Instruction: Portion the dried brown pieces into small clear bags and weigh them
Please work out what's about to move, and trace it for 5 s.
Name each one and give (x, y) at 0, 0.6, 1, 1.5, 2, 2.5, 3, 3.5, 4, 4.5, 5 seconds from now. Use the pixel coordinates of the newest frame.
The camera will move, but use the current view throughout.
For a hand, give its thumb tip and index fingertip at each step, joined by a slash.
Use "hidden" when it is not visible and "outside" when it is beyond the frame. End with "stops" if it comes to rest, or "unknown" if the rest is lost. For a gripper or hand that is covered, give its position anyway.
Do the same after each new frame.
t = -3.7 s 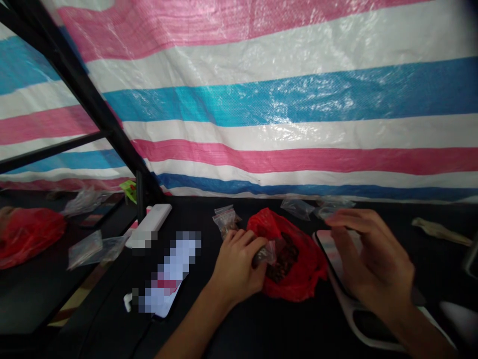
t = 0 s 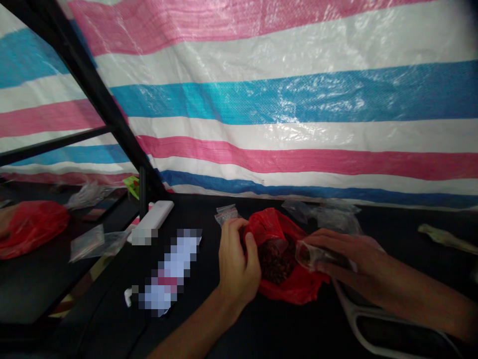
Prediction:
small clear zip bag: (323, 258) (304, 257) (361, 253) (368, 268) (368, 268) (368, 268) (367, 263) (327, 260) (293, 258) (313, 251) (370, 263)
right hand: (313, 262)/(300, 244) (299, 259)/(276, 231) (351, 260)/(331, 235) (381, 234)/(370, 225) (380, 232)/(357, 227) (383, 226)/(369, 241) (364, 275)/(351, 240) unknown

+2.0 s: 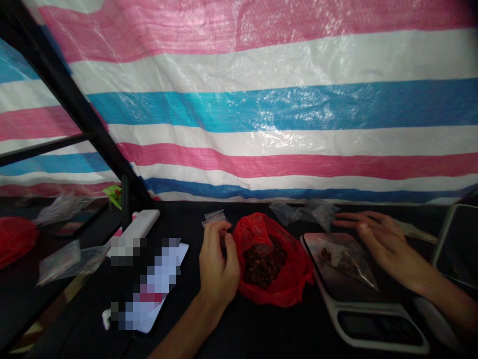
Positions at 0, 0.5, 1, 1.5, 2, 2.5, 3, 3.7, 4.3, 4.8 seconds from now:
small clear zip bag: (344, 263) (344, 263) (345, 259) (309, 260) (278, 260) (295, 252) (346, 259) (346, 259) (341, 252) (296, 252)
left hand: (227, 234)/(232, 229) (226, 234)/(232, 229) (226, 235)/(231, 230) (226, 235)/(231, 230) (227, 236)/(233, 232) (226, 236)/(232, 232) (228, 238)/(234, 233) (226, 236)/(232, 232) (226, 237)/(232, 234) (274, 275)/(269, 248)
right hand: (353, 229)/(335, 225) (355, 224)/(345, 238) (343, 270)/(330, 238) unknown

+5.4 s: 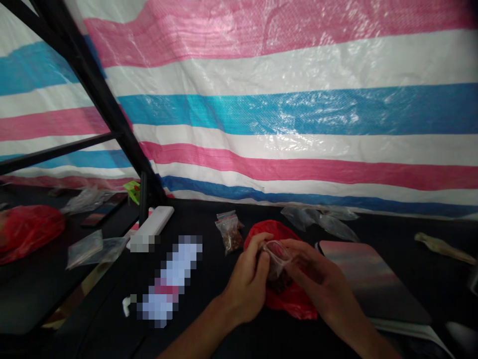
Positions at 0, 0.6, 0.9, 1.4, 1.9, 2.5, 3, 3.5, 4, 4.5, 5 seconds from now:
small clear zip bag: (277, 263) (280, 268) (281, 269) (283, 271) (290, 270) (288, 268) (290, 270) (292, 271) (292, 271) (291, 271) (230, 228)
left hand: (267, 252)/(275, 239) (277, 248)/(282, 255) (277, 250)/(282, 258) (281, 255)/(282, 261) (280, 256)/(282, 259) (280, 252)/(278, 259) (281, 259)/(281, 263) (279, 256)/(280, 263) (280, 257)/(280, 264) (282, 256)/(279, 261) (224, 217)/(226, 220)
right hand: (284, 262)/(277, 244) (284, 253)/(281, 258) (284, 254)/(282, 259) (284, 255)/(282, 262) (290, 254)/(292, 264) (288, 254)/(287, 257) (288, 259)/(289, 270) (288, 255)/(289, 266) (282, 258)/(281, 262) (285, 255)/(282, 257) (291, 266)/(286, 248)

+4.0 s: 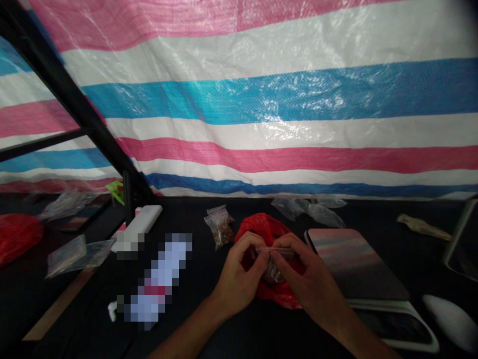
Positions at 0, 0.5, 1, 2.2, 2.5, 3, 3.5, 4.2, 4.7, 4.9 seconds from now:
small clear zip bag: (273, 267) (272, 268) (213, 225) (209, 237) stops
small clear zip bag: (325, 215) (325, 215) (325, 215) (325, 215) (325, 206) (342, 194) (259, 252) (263, 263) (235, 236) (234, 237)
left hand: (267, 250)/(267, 257) (270, 250)/(267, 254) (212, 214)/(214, 217) (247, 248)/(260, 235) (230, 239)/(244, 240) (245, 257)/(256, 258) (269, 249)/(270, 231) (271, 269)/(284, 245) (242, 236)/(250, 242) (238, 236)/(241, 241)
right hand: (269, 251)/(269, 255) (272, 248)/(270, 250) (278, 259)/(274, 241) (315, 225)/(306, 219) (317, 209)/(317, 203) (336, 204)/(335, 199) (293, 276)/(275, 269) (293, 263)/(283, 264) (284, 253)/(271, 245) (270, 250)/(257, 238)

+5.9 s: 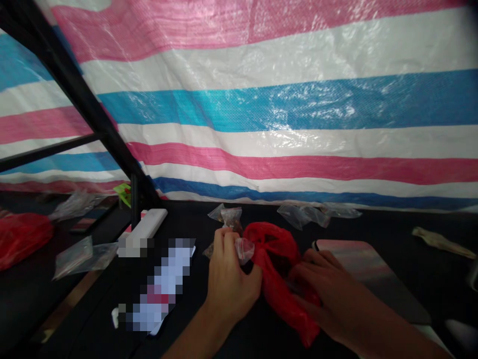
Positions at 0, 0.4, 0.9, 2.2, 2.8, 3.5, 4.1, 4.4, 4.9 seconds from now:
small clear zip bag: (243, 250) (241, 256) (250, 255) (247, 254) (267, 267) (269, 274) (264, 268) (256, 261) (249, 246)
small clear scoop cup: (293, 266) (290, 268) hidden hidden (282, 265) (282, 273) (279, 264) (290, 267) (297, 247)
red plastic bag of dried brown pieces: (279, 276) (281, 271) (284, 272) (286, 278) (286, 278) (286, 278) (286, 278) (288, 277) (291, 276)
left hand: (254, 250)/(247, 247) (254, 253)/(252, 248) (266, 266)/(260, 252) (258, 249)/(256, 247) (264, 269)/(270, 254) (281, 282)/(279, 258) (272, 268)/(268, 262) (261, 268)/(259, 260) (264, 253)/(252, 231)
right hand: (291, 288)/(293, 289) (298, 269)/(283, 259) (291, 267)/(284, 256) (290, 261)/(283, 253) (281, 275)/(272, 255) (282, 282)/(272, 257) (294, 269)/(280, 258) (306, 265)/(285, 262) (311, 255)/(290, 243)

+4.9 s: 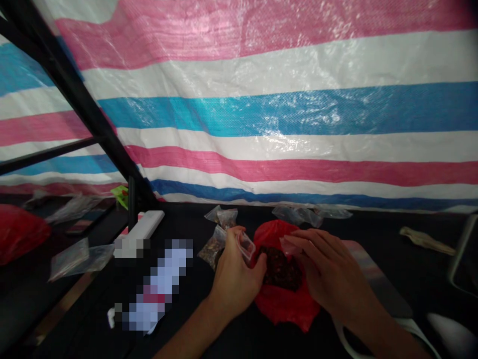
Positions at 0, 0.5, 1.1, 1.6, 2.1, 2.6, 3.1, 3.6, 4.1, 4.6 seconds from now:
small clear zip bag: (245, 245) (248, 245) (246, 245) (244, 244) (243, 259) (241, 245) (260, 267) (260, 270) (263, 265) (245, 251)
small clear scoop cup: (291, 246) hidden hidden hidden (286, 252) (284, 247) (270, 265) (269, 269) (279, 262) (280, 266)
left hand: (259, 253)/(248, 232) (261, 248)/(252, 247) (267, 253)/(258, 245) (265, 248)/(255, 244) (261, 244)/(263, 239) (252, 240)/(250, 232) (276, 275)/(274, 244) (272, 277)/(272, 242) (270, 268)/(276, 250) (257, 249)/(253, 234)
right hand: (304, 254)/(285, 242) (303, 261)/(282, 250) (285, 260)/(281, 248) (289, 260)/(282, 247) (292, 259)/(285, 247) (291, 258)/(285, 240) (283, 277)/(268, 255) (284, 279)/(268, 263) (278, 269)/(273, 254) (307, 268)/(280, 252)

